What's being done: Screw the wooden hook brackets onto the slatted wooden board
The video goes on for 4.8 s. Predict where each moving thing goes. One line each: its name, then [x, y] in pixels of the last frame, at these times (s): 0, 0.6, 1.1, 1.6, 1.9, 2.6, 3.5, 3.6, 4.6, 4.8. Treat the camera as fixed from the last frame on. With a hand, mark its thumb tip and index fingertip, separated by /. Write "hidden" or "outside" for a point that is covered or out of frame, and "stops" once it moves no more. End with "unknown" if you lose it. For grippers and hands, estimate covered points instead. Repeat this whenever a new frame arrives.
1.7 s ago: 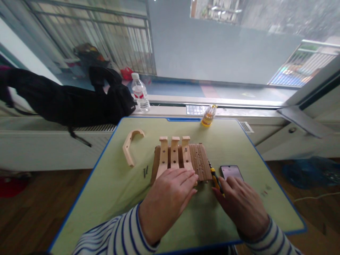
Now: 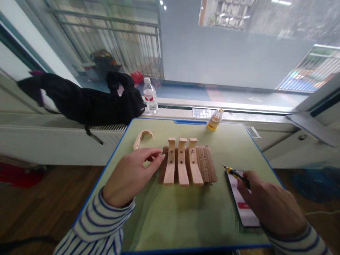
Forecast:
yellow and black screwdriver: [237, 175] [226, 143] [202, 137] [201, 137] [200, 137] [198, 137] [199, 137] [200, 137] [203, 139] [202, 139]
left hand: [163, 157]/[162, 154] [190, 154]/[190, 156] [191, 154]/[187, 154] [190, 156]/[189, 151] [191, 157]/[190, 150] [191, 157]/[191, 150] [190, 161]/[191, 135] [192, 161]/[191, 136] [193, 159]/[194, 137] [193, 159]/[194, 138]
right hand: [241, 182]/[245, 184] [231, 146]/[230, 134] [204, 137]/[200, 128] [203, 137]/[199, 129] [200, 137]/[198, 128] [199, 137]/[195, 128] [200, 137]/[197, 127] [200, 137]/[197, 127] [203, 140]/[200, 131] [203, 140]/[200, 130]

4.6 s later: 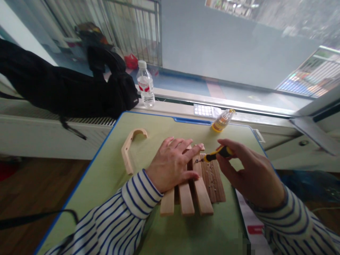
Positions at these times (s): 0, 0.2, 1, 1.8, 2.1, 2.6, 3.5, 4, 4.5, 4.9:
yellow and black screwdriver: [218, 154] [217, 153] [214, 152] [211, 151] [208, 150] [203, 152] [208, 151] [204, 151] [208, 148] [204, 151]
right hand: [222, 159]/[218, 144] [222, 158]/[218, 143] [218, 156]/[213, 142] [216, 156]/[208, 142] [212, 155]/[205, 147] [203, 155]/[206, 155] [209, 153]/[211, 153] [203, 151]/[207, 152] [202, 151]/[206, 148] [206, 155]/[204, 153]

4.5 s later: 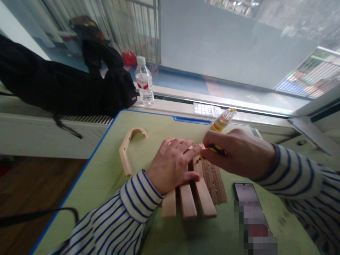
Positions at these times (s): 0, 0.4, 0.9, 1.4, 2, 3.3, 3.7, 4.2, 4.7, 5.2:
right hand: [205, 152]/[209, 149] [209, 156]/[207, 154] [210, 152]/[208, 149] [207, 155]/[209, 149] [210, 154]/[212, 151] [204, 155]/[210, 155] [201, 152]/[209, 154] [203, 153]/[200, 135] [209, 156]/[202, 139] [209, 152]/[208, 134]

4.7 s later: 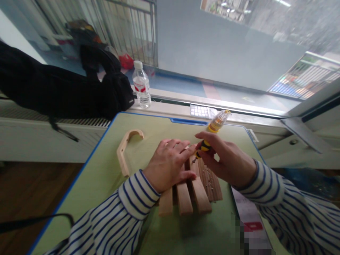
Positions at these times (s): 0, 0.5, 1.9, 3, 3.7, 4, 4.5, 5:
right hand: [203, 154]/[196, 139] [203, 151]/[202, 134] [202, 153]/[196, 136] [206, 158]/[196, 141] [202, 155]/[198, 142] [201, 157]/[200, 136] [206, 158]/[201, 137] [204, 157]/[202, 138]

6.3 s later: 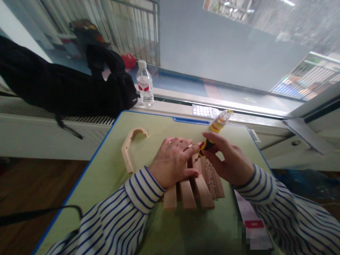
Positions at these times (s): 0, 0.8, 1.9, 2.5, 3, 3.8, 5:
right hand: [207, 154]/[203, 136] [207, 156]/[208, 134] [209, 154]/[205, 136] [207, 156]/[209, 132] [209, 158]/[207, 137] [205, 155]/[209, 134] [206, 156]/[210, 138]

